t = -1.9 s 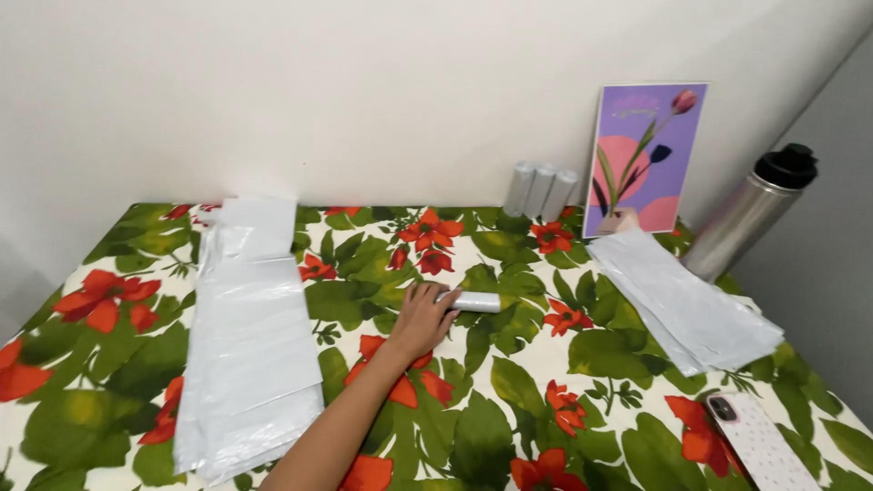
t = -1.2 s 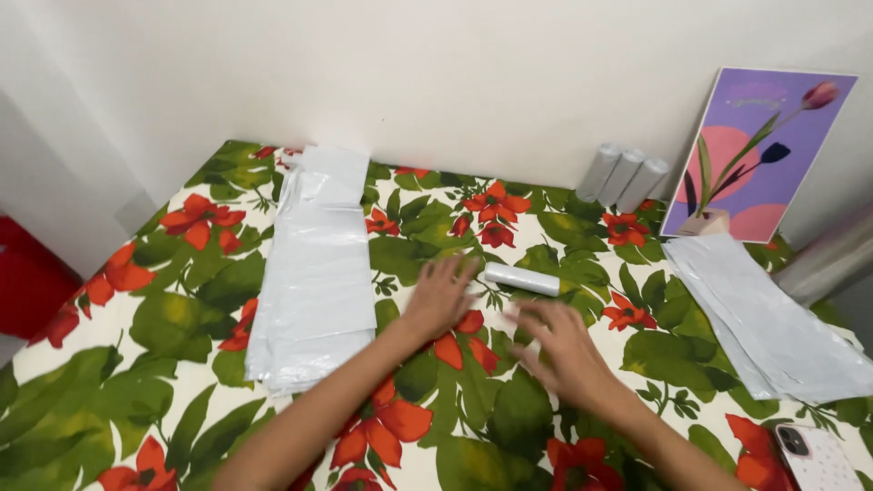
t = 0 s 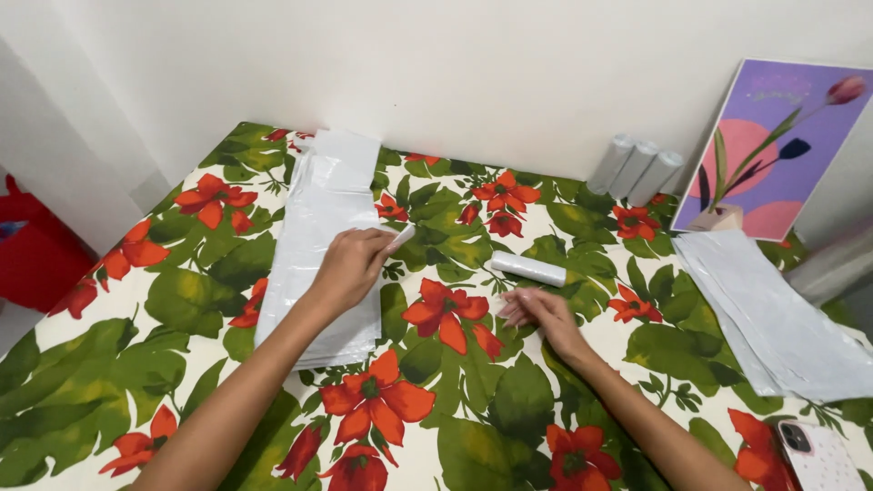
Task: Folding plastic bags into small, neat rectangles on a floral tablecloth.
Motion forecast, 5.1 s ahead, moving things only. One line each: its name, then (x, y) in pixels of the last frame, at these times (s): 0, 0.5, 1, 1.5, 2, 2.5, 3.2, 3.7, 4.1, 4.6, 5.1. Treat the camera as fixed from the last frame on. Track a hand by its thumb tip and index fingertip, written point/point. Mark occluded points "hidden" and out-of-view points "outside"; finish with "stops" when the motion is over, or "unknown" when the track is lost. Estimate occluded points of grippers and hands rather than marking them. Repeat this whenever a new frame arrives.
roll of white plastic bags: (528, 269) (528, 269) (528, 269) (528, 269) (528, 269) (528, 269) (542, 259) (565, 257) (566, 271) (498, 315) (498, 323)
long white plastic bag: (331, 259) (437, 264) (451, 302) (510, 269) (519, 261) (512, 271) stops
left hand: (395, 245)/(400, 247) (492, 368)/(508, 365) (528, 437)/(538, 425) (502, 322)/(465, 251) (509, 348)/(515, 294) (511, 349)/(516, 321) (509, 351)/(513, 322) (499, 330)/(510, 302) (511, 295)/(520, 278) (513, 278)/(525, 264) (510, 275)/(523, 260)
right hand: (522, 291)/(501, 296) (471, 259)/(451, 265) (451, 268)/(456, 276) (533, 192)/(532, 187) (548, 166)/(557, 155) (547, 203)/(546, 190) (537, 285)/(535, 240) (584, 287)/(588, 250) (582, 300)/(586, 273) (522, 338)/(516, 325) (521, 344)/(515, 332)

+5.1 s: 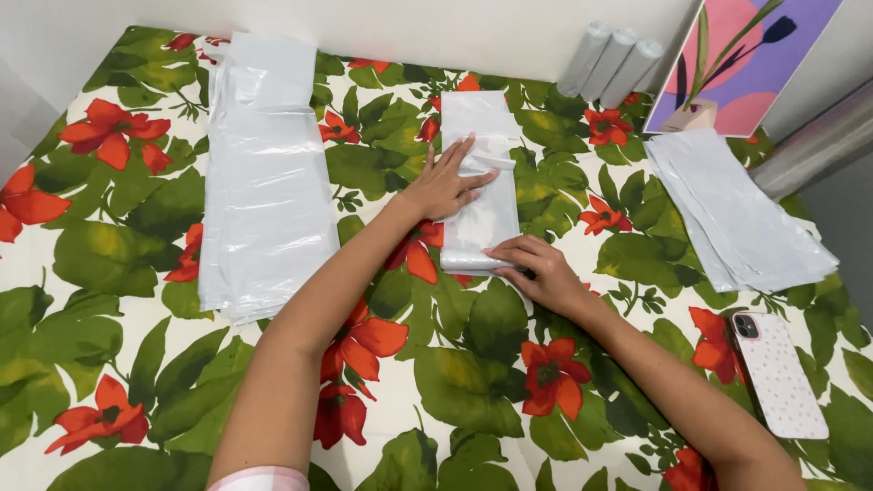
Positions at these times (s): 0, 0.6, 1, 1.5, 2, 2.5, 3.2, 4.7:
roll of white plastic bags: (476, 261) (482, 261) (488, 265) (482, 260) (489, 254) (489, 254) (495, 257) (495, 270)
left hand: (480, 196)/(494, 178) (464, 265)/(471, 256) (467, 271)/(469, 264) (474, 280)/(473, 259) (472, 265)/(472, 252) (470, 263)/(476, 250) (467, 245)/(481, 232) (475, 277)/(474, 265)
right hand: (496, 269)/(489, 258) (495, 269)/(489, 257) (502, 281)/(491, 250) (498, 272)/(491, 255) (509, 265)/(505, 249) (510, 264)/(509, 254) (514, 252)/(514, 247) (509, 273)/(513, 263)

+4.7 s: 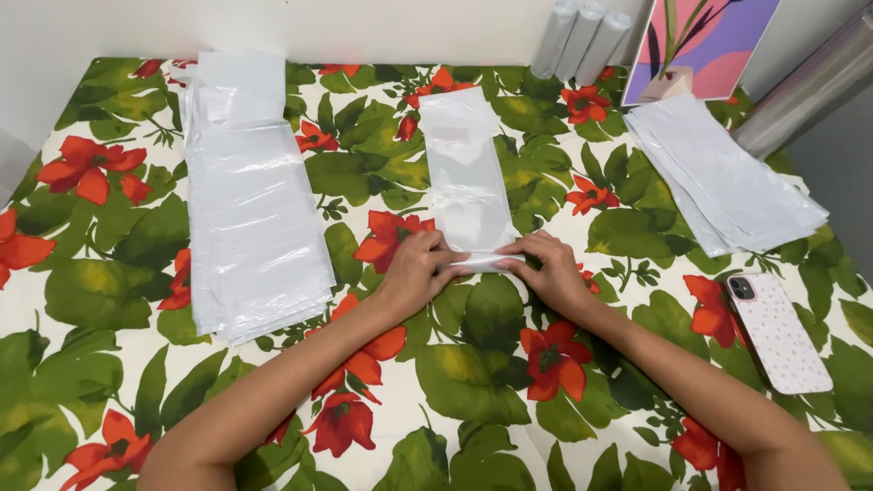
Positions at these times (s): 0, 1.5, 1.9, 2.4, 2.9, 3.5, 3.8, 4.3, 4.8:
roll of white plastic bags: (483, 262) (478, 252) (484, 248) (483, 245) (481, 243) (486, 240) (487, 240) (493, 241) (496, 240)
left hand: (465, 270)/(463, 259) (468, 262)/(467, 246) (462, 243)/(465, 236) (465, 260)/(464, 240) (467, 253)/(470, 236) (465, 228)/(459, 231) (466, 226)/(473, 215) (483, 235)/(494, 229) (484, 250)/(503, 233)
right hand: (499, 263)/(501, 252) (496, 257)/(491, 245) (501, 241)/(509, 232) (504, 237)/(507, 230) (498, 249)/(496, 238) (501, 231)/(497, 225) (511, 227)/(514, 198) (488, 253)/(508, 189) (469, 147)/(498, 117)

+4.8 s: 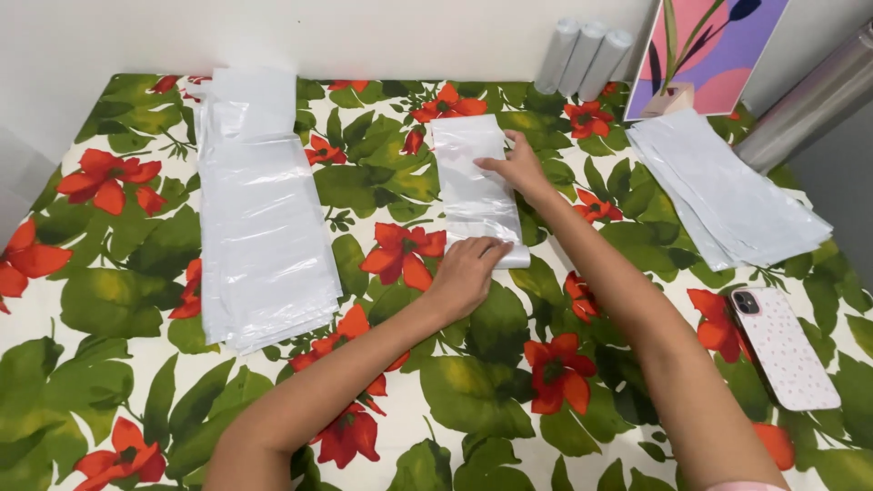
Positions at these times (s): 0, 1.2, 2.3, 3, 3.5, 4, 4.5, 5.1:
roll of white plastic bags: (503, 256) (504, 261) (501, 262) (497, 253) (488, 253) (495, 252) (495, 245) (489, 245)
long white plastic bag: (476, 190) (479, 184) (484, 176) stops
left hand: (491, 266)/(510, 250) (502, 272)/(508, 255) (484, 277)/(487, 255) (472, 249)/(477, 237) (473, 244)/(477, 243) (473, 255)/(475, 244) (468, 238)/(474, 235) (472, 260)/(478, 231)
right hand: (476, 164)/(505, 135) (487, 144)/(470, 144) (522, 270)/(519, 260) (524, 248)/(523, 238) (513, 259)/(507, 250) (521, 253)/(519, 242) (519, 238)/(520, 227) (513, 253)/(510, 242)

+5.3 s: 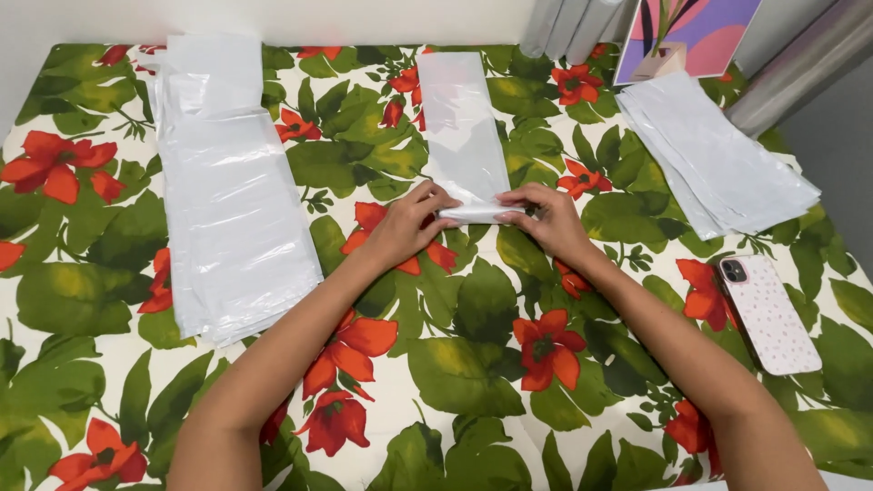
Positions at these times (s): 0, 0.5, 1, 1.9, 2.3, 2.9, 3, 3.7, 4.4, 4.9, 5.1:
roll of white plastic bags: (479, 213) (480, 206) (481, 202) (474, 196) (480, 192) (477, 197) (477, 195) (479, 192) (474, 186) stops
left hand: (454, 221)/(456, 205) (446, 202)/(454, 201) (453, 211)/(458, 199) (454, 209)/(459, 185) (452, 204)/(460, 184) (451, 195)/(455, 185) (450, 190)/(455, 178) (456, 203)/(459, 188) (442, 181)/(451, 177) (455, 172)/(454, 150) (452, 177)/(458, 151)
right hand: (499, 218)/(498, 200) (496, 199)/(502, 178) (494, 212)/(496, 180) (495, 186)/(499, 167) (495, 199)/(492, 176) (496, 194)/(505, 156) (495, 188)/(507, 153) (493, 204)/(490, 171) (490, 178)/(504, 144) (491, 167)/(494, 140) (482, 168)/(487, 129)

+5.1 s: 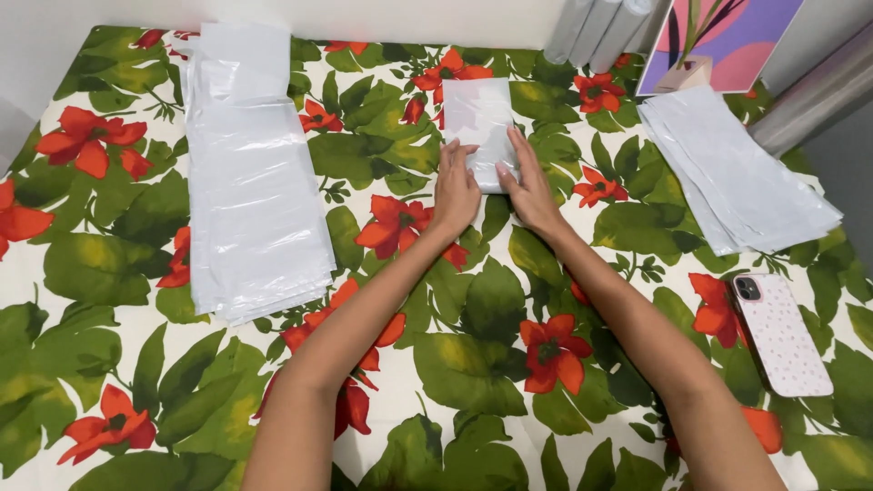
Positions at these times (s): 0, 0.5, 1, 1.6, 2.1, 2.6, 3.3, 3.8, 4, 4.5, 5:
left hand: (468, 174)/(476, 149) (465, 182)/(481, 163) (446, 184)/(459, 153) (465, 174)/(469, 162) (457, 160)/(467, 150) (470, 182)/(475, 168) (467, 157)/(471, 147) (472, 181)/(482, 168) (468, 181)/(476, 165) (467, 166)/(470, 151) (466, 170)/(469, 164)
right hand: (499, 167)/(506, 129) (495, 167)/(491, 138) (500, 195)/(495, 182) (509, 178)/(513, 152) (509, 165)/(513, 147) (504, 179)/(508, 159) (509, 160)/(515, 144) (505, 184)/(508, 155) (509, 182)/(511, 153) (511, 169)/(519, 141) (509, 172)/(514, 158)

